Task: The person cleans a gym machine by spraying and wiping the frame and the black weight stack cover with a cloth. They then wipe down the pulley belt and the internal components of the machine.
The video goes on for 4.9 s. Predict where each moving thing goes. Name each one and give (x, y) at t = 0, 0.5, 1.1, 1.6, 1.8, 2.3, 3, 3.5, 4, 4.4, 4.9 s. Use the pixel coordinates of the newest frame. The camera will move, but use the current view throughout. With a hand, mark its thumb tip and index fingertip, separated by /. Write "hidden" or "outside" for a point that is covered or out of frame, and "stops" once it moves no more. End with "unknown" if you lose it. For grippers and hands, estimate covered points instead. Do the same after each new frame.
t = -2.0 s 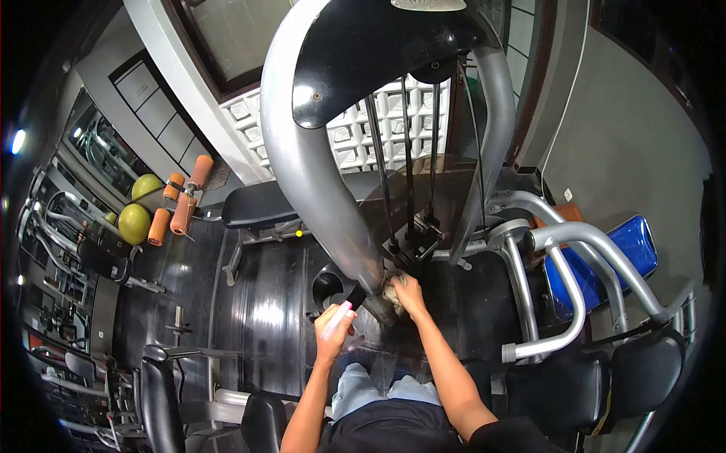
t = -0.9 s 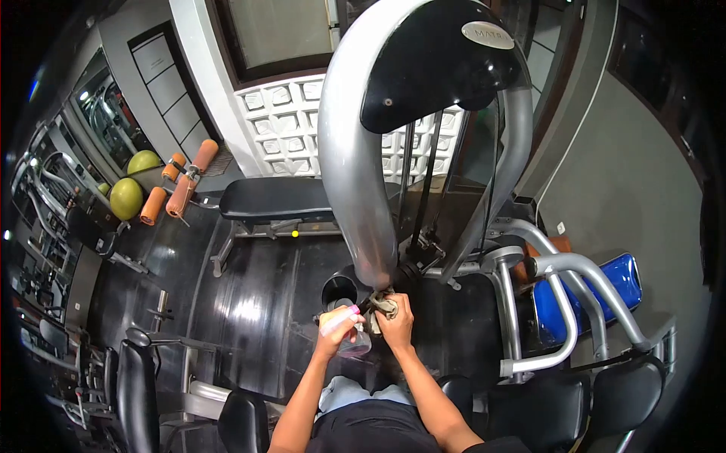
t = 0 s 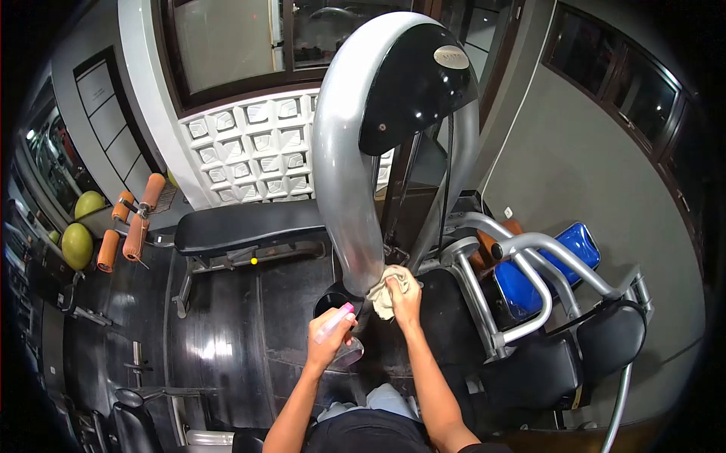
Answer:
clear spray bottle with pink nozzle: (341, 336) (361, 316) (364, 303) (363, 304) (363, 303) (375, 309) (374, 312) (367, 317) (363, 324) (357, 329) (336, 323)
beige cleaning cloth: (389, 290) (386, 292) (375, 274) (382, 270) (384, 264) (386, 279) (393, 266) (378, 245) (376, 239) (369, 275) (358, 254)
left hand: (350, 313)/(353, 320) (368, 292)/(370, 294) (357, 289)/(362, 295) (359, 289)/(363, 295) (359, 287)/(363, 294) (376, 284)/(376, 295) (374, 282)/(373, 293) (364, 289)/(367, 296) (359, 296)/(361, 300) (355, 302)/(356, 306) (335, 296)/(340, 300)
right hand: (387, 277)/(388, 268) (379, 275)/(377, 270) (366, 268)/(361, 265) (370, 264)/(368, 264) (372, 261)/(369, 256) (380, 277)/(377, 263) (393, 274)/(388, 256) (380, 257)/(373, 236) (377, 246)/(371, 230) (379, 277)/(368, 275) (368, 257)/(355, 248)

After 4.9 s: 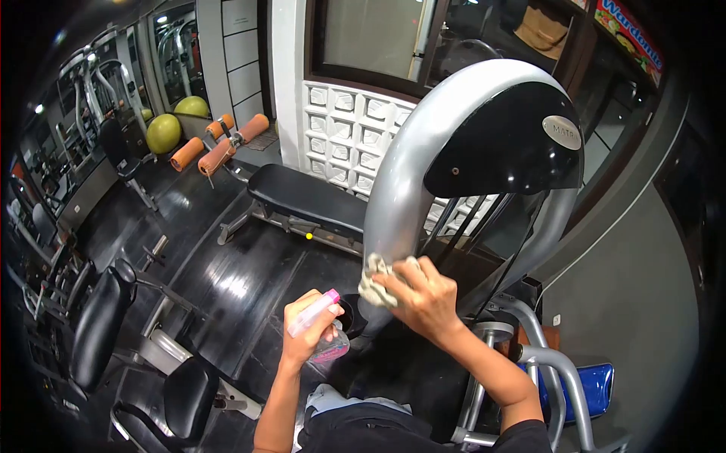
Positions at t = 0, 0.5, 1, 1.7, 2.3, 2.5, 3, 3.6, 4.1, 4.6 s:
clear spray bottle with pink nozzle: (322, 327) (326, 319) (325, 313) (354, 317) (368, 301) (368, 299) (363, 296) (346, 295) (331, 274) (328, 248)
beige cleaning cloth: (380, 281) (403, 260) (419, 274) (417, 277) (411, 284) (419, 250) (400, 268) (396, 262) (382, 249) (405, 180)
left hand: (336, 304)/(339, 311) (345, 299)/(346, 308) (343, 291)/(346, 298) (364, 294)/(366, 300) (379, 277)/(380, 284) (381, 276)/(381, 283) (375, 269)/(374, 276) (355, 269)/(357, 275) (342, 251)/(346, 258) (346, 216)/(348, 234)
right hand: (389, 289)/(379, 273) (398, 265)/(410, 243) (416, 268)/(426, 254) (412, 261)/(415, 250) (403, 273)/(409, 266) (409, 236)/(419, 226) (400, 276)/(408, 255) (403, 267)/(399, 250) (395, 259)/(381, 238) (414, 196)/(413, 171)

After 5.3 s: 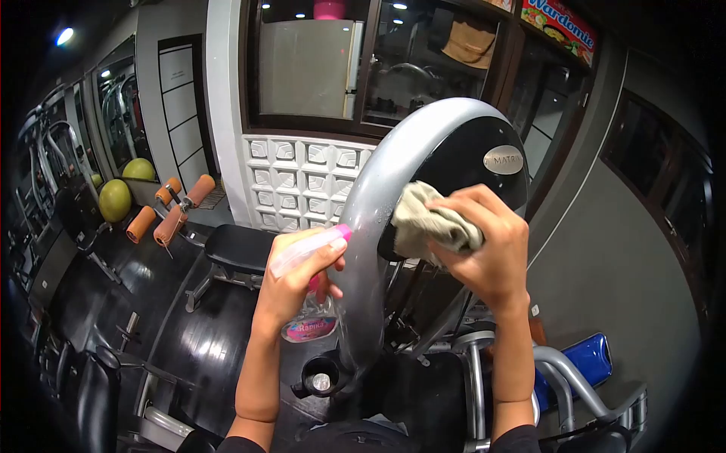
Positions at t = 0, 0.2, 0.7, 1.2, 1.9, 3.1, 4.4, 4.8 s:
clear spray bottle with pink nozzle: (310, 288) (310, 300) (313, 305) (334, 297) (344, 291) (362, 269) (338, 258) (332, 243)
beige cleaning cloth: (431, 224) (386, 195) (406, 190) (417, 233) (440, 234) (453, 189) (391, 162) (413, 155)
left hand: (340, 243)/(341, 259) (334, 261)/(334, 280) (337, 267)/(336, 282) (356, 254)/(359, 272) (349, 245)/(359, 270) (364, 215)/(377, 235) (344, 197)/(359, 214) (351, 185)/(363, 210)
right hand: (432, 236)/(435, 202) (384, 206)/(396, 186) (405, 191)/(419, 176) (425, 238)/(424, 219) (442, 237)/(447, 218) (453, 192)/(463, 176) (404, 155)/(408, 145) (430, 157)/(415, 139)

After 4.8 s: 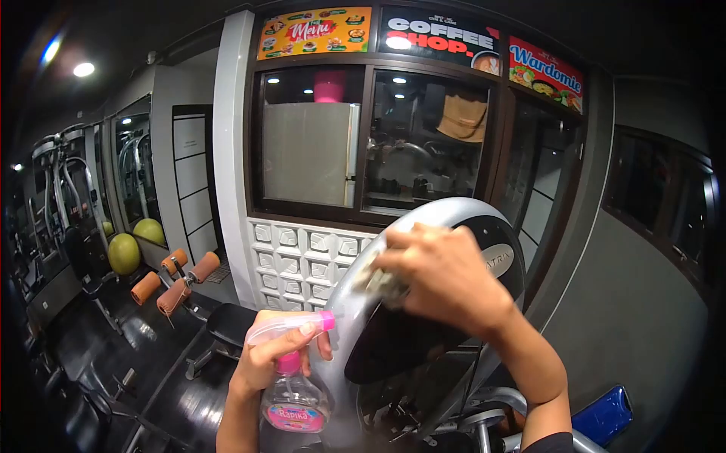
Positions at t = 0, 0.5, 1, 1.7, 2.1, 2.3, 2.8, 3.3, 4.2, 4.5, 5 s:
clear spray bottle with pink nozzle: (293, 373) (325, 361) (332, 355) (337, 355) (343, 357) (346, 359) (375, 373) (397, 374) (429, 370) (445, 364) (439, 362)
beige cleaning cloth: (382, 280) (390, 287) (408, 299) (453, 277) (434, 331) (466, 292) (469, 297) (471, 330) (514, 313) (519, 331) (490, 305)
left hand: (308, 324)/(328, 339) (341, 304)/(359, 326) (347, 301)/(362, 328) (348, 305)/(362, 330) (354, 302)/(366, 322) (353, 300)/(364, 325) (384, 322)/(386, 334) (404, 331)/(399, 341) (453, 324)/(435, 335) (473, 316)/(455, 335) (454, 319)/(444, 323)
right hand: (401, 280)/(384, 263) (423, 292)/(390, 276) (429, 302)/(406, 285) (460, 283)/(454, 268) (442, 335)/(433, 324) (468, 296)/(466, 285) (475, 304)/(470, 289) (472, 340)/(470, 323) (510, 320)/(513, 298) (517, 328)/(517, 311) (487, 317)/(490, 294)

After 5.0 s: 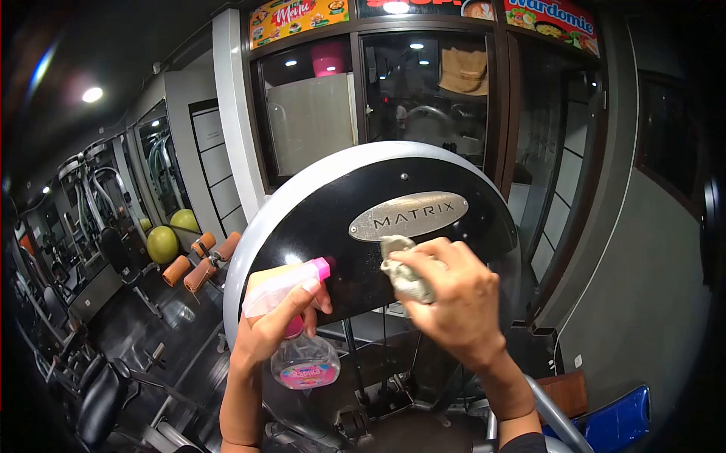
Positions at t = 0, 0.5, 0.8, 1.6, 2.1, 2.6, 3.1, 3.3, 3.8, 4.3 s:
clear spray bottle with pink nozzle: (299, 327) (295, 329) (288, 329) (267, 303) (249, 277) (245, 267) (238, 268) (241, 269) stops
beige cleaning cloth: (405, 271) (423, 268) (366, 295) (415, 247) (396, 240) (354, 235) (323, 228) (385, 203) (355, 197) (337, 192)
left hand: (313, 279)/(326, 285) (318, 295)/(321, 302) (308, 294)/(314, 302) (283, 237)/(303, 249) (270, 206)/(288, 233) (267, 202)/(285, 230) (262, 206)/(280, 234) (265, 204)/(283, 233) (254, 206)/(281, 233) (260, 207)/(283, 234)
right hand: (405, 287)/(400, 256) (419, 273)/(422, 250) (364, 313)/(354, 287) (405, 246)/(403, 224) (387, 240)/(386, 219) (353, 246)/(342, 222) (330, 237)/(312, 215) (377, 190)/(376, 174) (339, 185)/(341, 168) (313, 180)/(317, 162)

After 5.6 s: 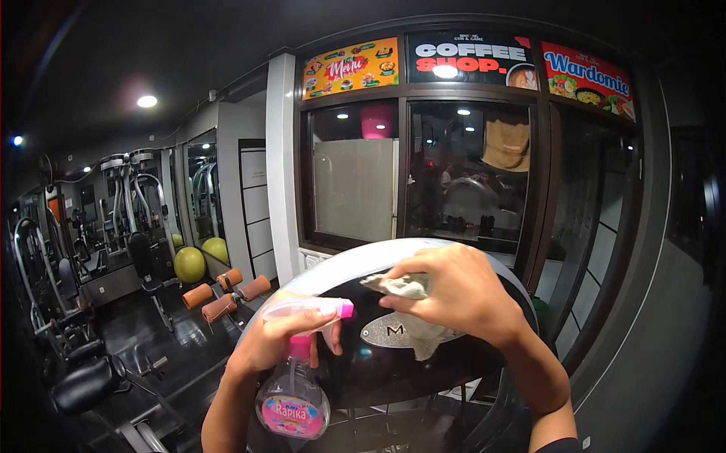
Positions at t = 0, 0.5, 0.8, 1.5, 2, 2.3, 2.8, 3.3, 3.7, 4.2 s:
clear spray bottle with pink nozzle: (296, 367) (296, 369) (297, 372) (319, 396) (316, 407) (316, 408) (316, 413) (320, 413) (328, 422) (372, 424)
beige cleaning cloth: (408, 300) (384, 304) (453, 318) (443, 330) (454, 356) (397, 391) (409, 392) (437, 391) (451, 397) (484, 383)
left hand: (331, 307)/(343, 325) (325, 316)/(338, 334) (322, 316)/(337, 334) (347, 343)/(349, 365) (338, 361)/(343, 379) (335, 365)/(344, 379) (338, 375)/(345, 384) (338, 375)/(347, 376) (358, 381)/(360, 383) (419, 380)/(409, 396)
right hand: (395, 296)/(399, 277) (390, 308)/(376, 288) (438, 304)/(434, 287) (435, 320)/(430, 306) (441, 350)/(435, 334) (401, 401)/(388, 380) (406, 396)/(403, 376) (428, 393)/(429, 373) (443, 398)/(442, 381) (477, 368)/(484, 350)

